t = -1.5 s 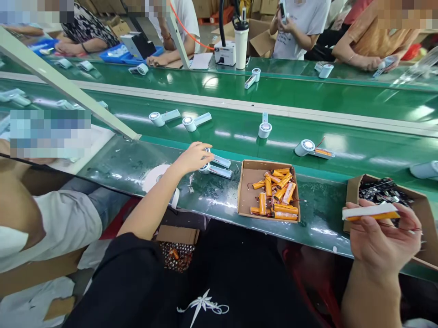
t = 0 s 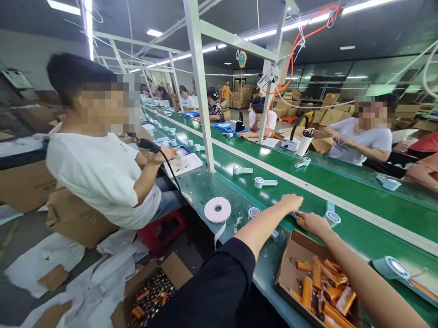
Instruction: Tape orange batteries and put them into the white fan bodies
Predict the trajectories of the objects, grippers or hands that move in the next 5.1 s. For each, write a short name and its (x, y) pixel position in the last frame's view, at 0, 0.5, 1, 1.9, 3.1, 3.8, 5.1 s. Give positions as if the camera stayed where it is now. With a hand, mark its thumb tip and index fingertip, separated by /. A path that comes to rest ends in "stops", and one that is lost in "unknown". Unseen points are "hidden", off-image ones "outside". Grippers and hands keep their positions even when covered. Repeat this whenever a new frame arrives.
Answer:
white tape roll: (218, 210) (218, 207) (221, 216) (256, 241) (235, 237) (240, 220) (240, 220)
orange battery: (300, 217) (305, 216) (372, 253) stops
white fan body: (294, 212) (299, 211) (361, 244) stops
orange battery: hidden hidden hidden (313, 241) outside outside hidden
white fan body: (331, 215) (331, 215) (331, 215) (331, 215) (331, 215) hidden (394, 234)
left hand: (304, 208)/(301, 205) (225, 228)/(228, 212) (218, 230)/(223, 219) (238, 245)/(257, 241) (236, 259)/(241, 246) unknown
right hand: (299, 219)/(297, 215) (304, 222)/(301, 219) (262, 267)/(264, 246) (308, 243)/(304, 234) outside outside unknown

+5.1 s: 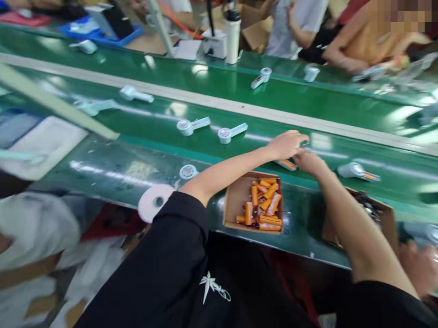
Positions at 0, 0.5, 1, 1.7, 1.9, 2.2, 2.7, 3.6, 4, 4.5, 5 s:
white tape roll: (157, 202) (154, 206) (144, 193) (197, 203) (199, 202) (200, 199) (198, 203) (202, 198) (160, 201) (150, 203) (150, 203)
white fan body: (301, 143) (333, 159) stops
orange battery: hidden hidden (244, 212) (231, 197) (230, 199) (228, 198) (230, 192) (238, 194) (305, 199) (326, 195) (274, 153)
white fan body: (231, 133) (231, 133) (231, 133) (231, 133) (231, 133) (231, 133) (231, 133) (231, 133) (231, 133) (262, 148) (264, 152)
left hand: (296, 150)/(301, 144) (153, 225)/(159, 212) (166, 212)/(151, 192) (192, 215)/(202, 208) (193, 215)/(205, 208) (197, 213)/(207, 205) (211, 219)/(206, 207) (220, 220)/(213, 203) (177, 200)/(171, 188) (256, 154)/(263, 150) (266, 149)/(266, 149)

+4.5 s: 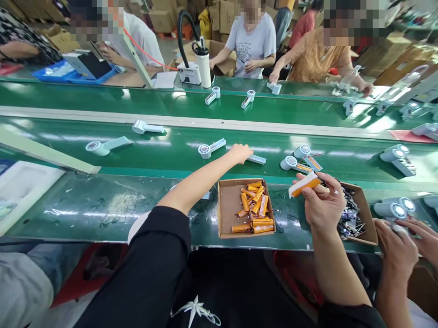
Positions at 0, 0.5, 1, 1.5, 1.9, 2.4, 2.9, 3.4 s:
orange battery: (305, 186) (259, 159) (260, 162) (262, 165) (265, 165) (269, 167) (273, 166) (275, 166)
white fan body: (248, 156) (251, 159) (253, 159) (257, 158) (259, 159) (261, 160) (267, 159) (269, 160)
white fan body: (210, 149) (210, 149) (210, 149) (224, 145) (196, 175) (192, 186) stops
white fan body: (147, 128) (147, 128) (147, 128) (147, 128) (147, 128) (158, 126) (177, 143) (191, 175)
left hand: (244, 162)/(249, 157) (252, 156)/(252, 156) (255, 154)/(256, 155) (233, 150)/(224, 137) (190, 180)/(196, 167) (173, 133)/(165, 124) (177, 153)/(177, 139) (191, 174)/(195, 168)
right hand: (299, 186)/(315, 175) (256, 159)/(256, 153) (251, 166)/(252, 161) (262, 164)/(262, 163) (267, 168)/(265, 166) (271, 170)/(270, 167) (277, 169)/(275, 168) (279, 169)/(276, 167)

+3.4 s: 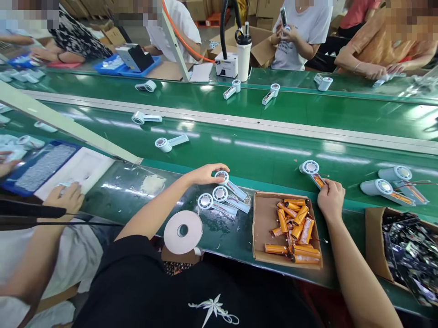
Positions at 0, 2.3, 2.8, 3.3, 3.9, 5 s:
orange battery: (319, 180) (333, 172) (333, 171) (351, 173) (371, 200) (371, 200)
white fan body: (313, 173) (332, 165) (335, 162) (354, 165) (373, 190) (373, 190)
white fan body: (144, 118) (158, 114) (158, 117) (207, 137) (281, 168) (243, 174)
left hand: (225, 179)/(229, 171) (182, 115)/(172, 113) (179, 116)/(170, 112) unknown

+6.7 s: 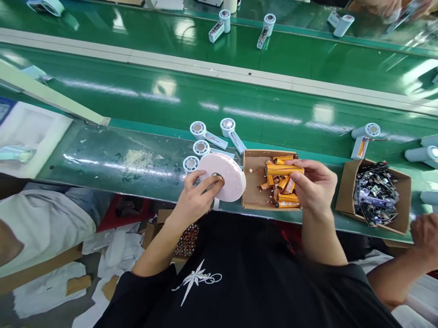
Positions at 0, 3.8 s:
white tape roll: (222, 177) (153, 168)
left hand: (209, 188)/(223, 184) (236, 210)/(241, 199)

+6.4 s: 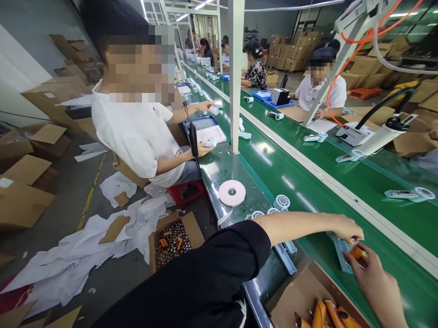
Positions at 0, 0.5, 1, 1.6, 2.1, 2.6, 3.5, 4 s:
white tape roll: (232, 192) (232, 192) (230, 192) (230, 197) (235, 195) (245, 216) (265, 239) (261, 242)
white fan body: (342, 248) (344, 249) (349, 251) (370, 272) stops
orange battery: (358, 254) (347, 257) (362, 267) (382, 292) stops
orange battery: hidden hidden hidden hidden (321, 317) (327, 298) (308, 282) (326, 299)
left hand: (346, 242)/(346, 241) (355, 246)/(353, 247) (236, 201)/(234, 196) (240, 224)/(238, 212) (235, 206)/(234, 194) (237, 230)/(243, 218) (256, 244)/(276, 257) (265, 269)/(285, 263)
right hand: (344, 252)/(354, 246) (335, 250)/(336, 250) (355, 261)/(358, 255) (224, 284)/(224, 296) outside/(314, 321) (323, 298)/(320, 285) (295, 279)/(295, 268) (313, 285)/(312, 275)

